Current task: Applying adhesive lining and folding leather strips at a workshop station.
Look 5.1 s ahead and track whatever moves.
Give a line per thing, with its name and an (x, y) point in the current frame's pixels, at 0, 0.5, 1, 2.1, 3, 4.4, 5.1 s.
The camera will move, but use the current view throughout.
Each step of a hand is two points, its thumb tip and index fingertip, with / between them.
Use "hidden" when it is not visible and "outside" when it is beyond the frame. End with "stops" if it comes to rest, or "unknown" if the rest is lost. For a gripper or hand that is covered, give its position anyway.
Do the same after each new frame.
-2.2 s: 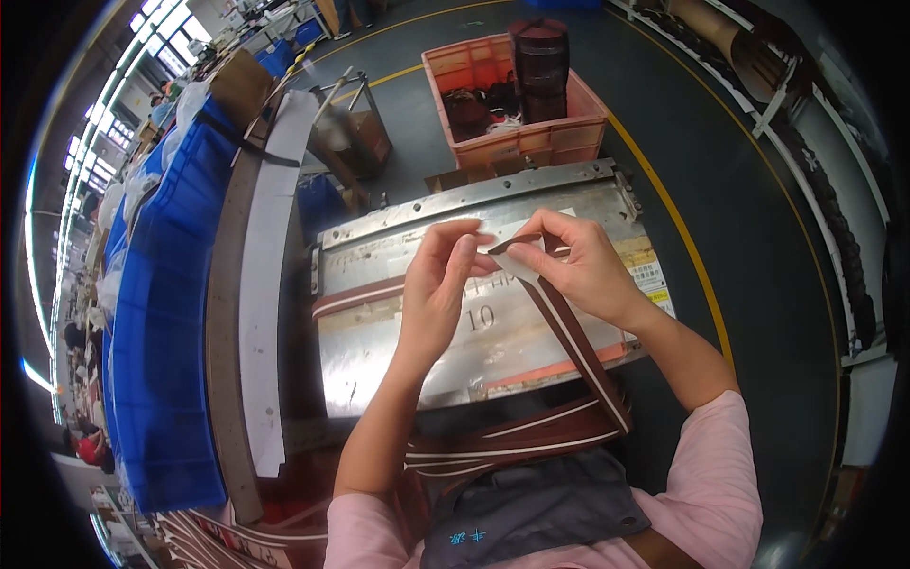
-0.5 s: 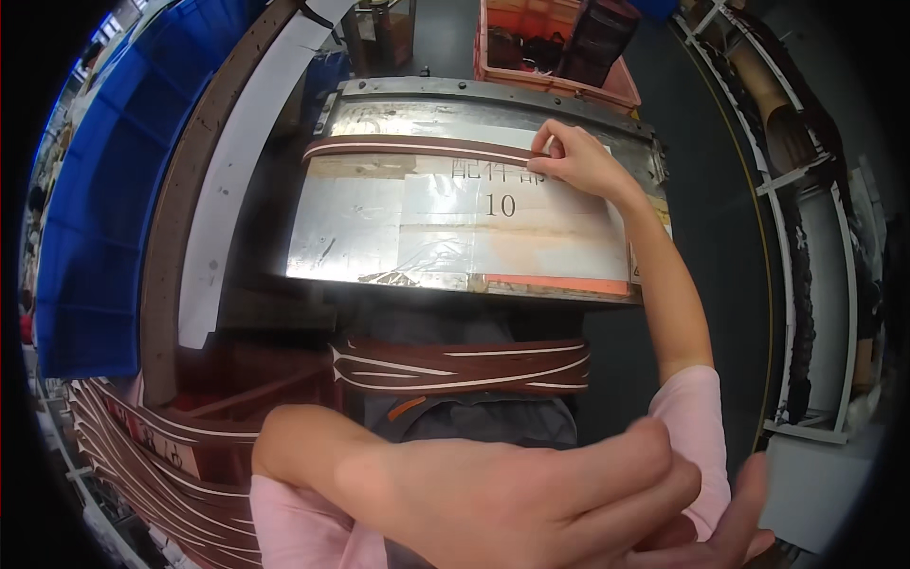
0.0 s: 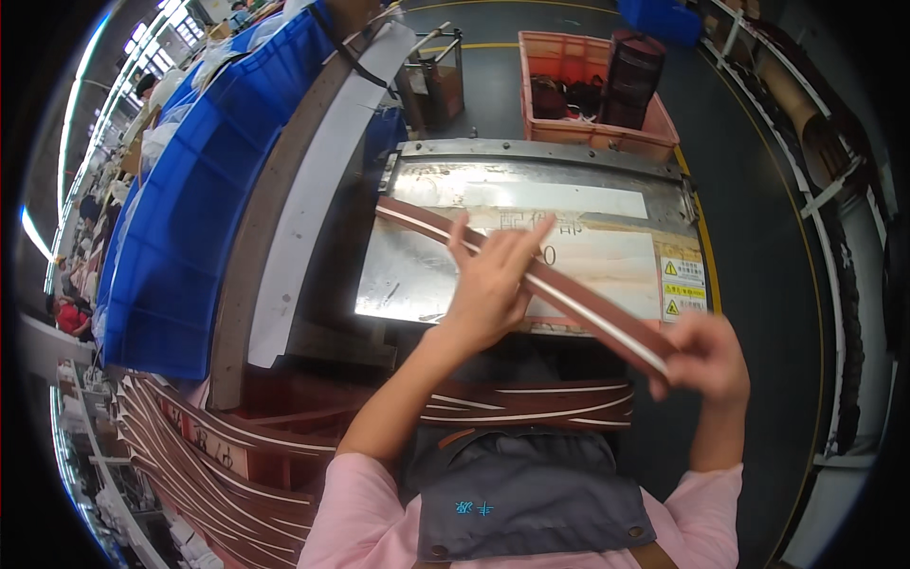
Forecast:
brown leather strip with white stripe: (537, 279) (561, 307) (567, 303) (621, 273) (616, 261) (635, 281) (633, 285)
left hand: (520, 274)/(538, 206) (547, 267)/(579, 224) (565, 286)/(580, 261) (575, 205)/(590, 180) (570, 214)/(591, 180) (588, 183)/(590, 193) (580, 178)/(581, 186)
right hand: (664, 377)/(667, 361) (623, 308)/(615, 308) (582, 191)/(571, 180) (606, 192)/(600, 178) (611, 198)/(602, 183) (595, 190)/(599, 194) (597, 184)/(597, 189)

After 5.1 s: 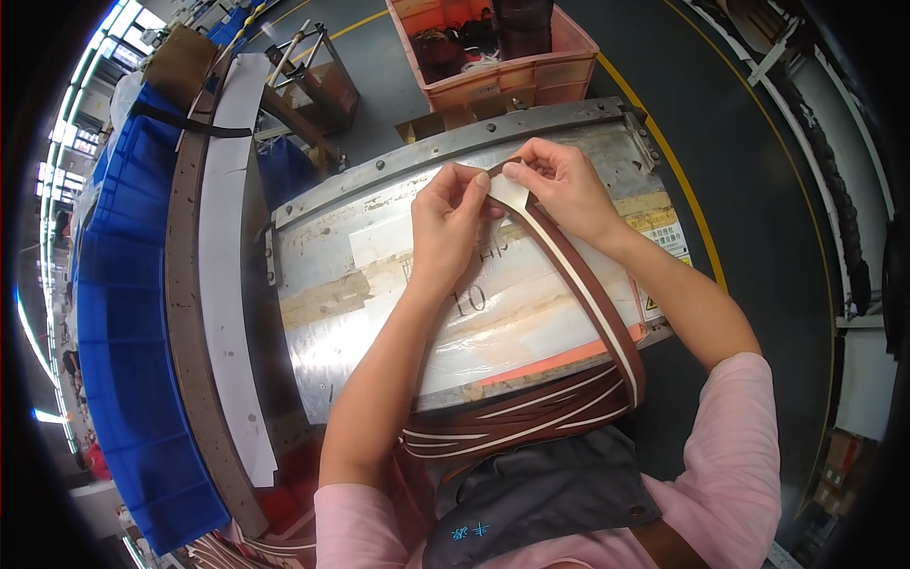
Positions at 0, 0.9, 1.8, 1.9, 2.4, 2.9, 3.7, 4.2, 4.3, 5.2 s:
brown leather strip with white stripe: (590, 292) (485, 436) hidden hidden hidden hidden hidden hidden hidden hidden
bundle of brown leather strips: (515, 424) (515, 424) (478, 424) (475, 432) (454, 482) (214, 547) outside outside outside outside
left hand: (481, 174)/(487, 180) (327, 435)/(333, 428) (455, 438)/(487, 424) (438, 445)/(470, 420) (384, 539)/(376, 474) unknown
right hand: (506, 170)/(509, 173) (727, 436)/(722, 394) (516, 443)/(509, 425) (522, 456)/(507, 431) (617, 506)/(559, 454) (611, 563)/outside outside outside outside (444, 379)/(374, 366)

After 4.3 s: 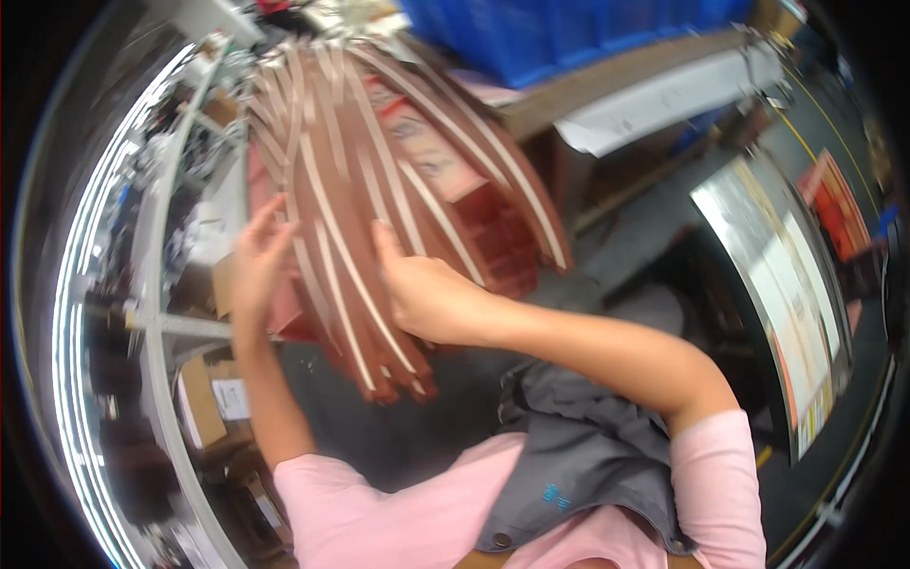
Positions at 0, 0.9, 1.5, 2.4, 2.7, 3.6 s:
metal-framed stool with brown seat: hidden hidden hidden (591, 407) (559, 391) (559, 391)
left hand: (295, 226)/(286, 197) (606, 305)/(604, 298) (581, 329)/(583, 331) (591, 411)/(580, 398) (603, 340)/(599, 330) (571, 279)/(570, 280)
right hand: (396, 289)/(387, 233) (731, 308)/(749, 253) (718, 330)/(725, 273) (732, 314)/(735, 262) (744, 321)/(744, 267) (754, 331)/(763, 271)

